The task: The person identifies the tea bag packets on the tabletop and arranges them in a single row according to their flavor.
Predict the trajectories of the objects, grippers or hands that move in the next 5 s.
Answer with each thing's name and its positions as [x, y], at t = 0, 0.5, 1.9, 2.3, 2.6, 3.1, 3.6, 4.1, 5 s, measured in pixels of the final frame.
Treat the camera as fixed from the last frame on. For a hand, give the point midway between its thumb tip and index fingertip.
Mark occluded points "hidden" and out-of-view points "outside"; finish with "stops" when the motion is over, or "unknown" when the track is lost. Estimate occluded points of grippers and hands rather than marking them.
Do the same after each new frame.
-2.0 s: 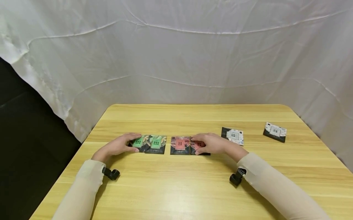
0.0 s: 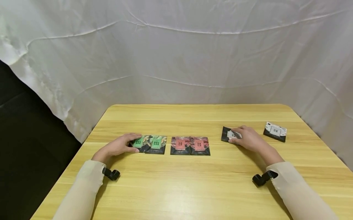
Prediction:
white and black tea bag packet: [232, 136] [233, 138] [234, 140] [232, 140] [230, 141] [229, 143] [228, 144] [226, 145] [223, 146]
right hand: [231, 134] [232, 136] [232, 137] [230, 138] [226, 139] [224, 141] [222, 142] [220, 145] [216, 147]

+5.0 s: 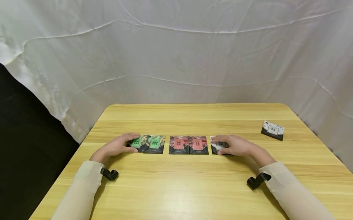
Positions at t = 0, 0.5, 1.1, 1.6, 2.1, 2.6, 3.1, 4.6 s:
right hand: [215, 147] [215, 144] [227, 131] [240, 124] [252, 122] [261, 122] [266, 125] [266, 129]

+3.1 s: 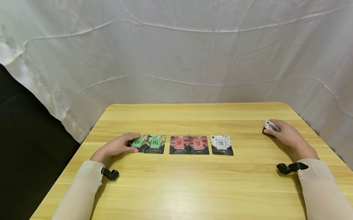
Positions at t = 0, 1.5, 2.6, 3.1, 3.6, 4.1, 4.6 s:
white and black tea bag packet: [274, 130] [272, 131] [264, 136] [257, 139] [250, 142] [246, 143] [245, 144]
right hand: [267, 124] [267, 129] [257, 135] [251, 138] [244, 141] [241, 143] [240, 144]

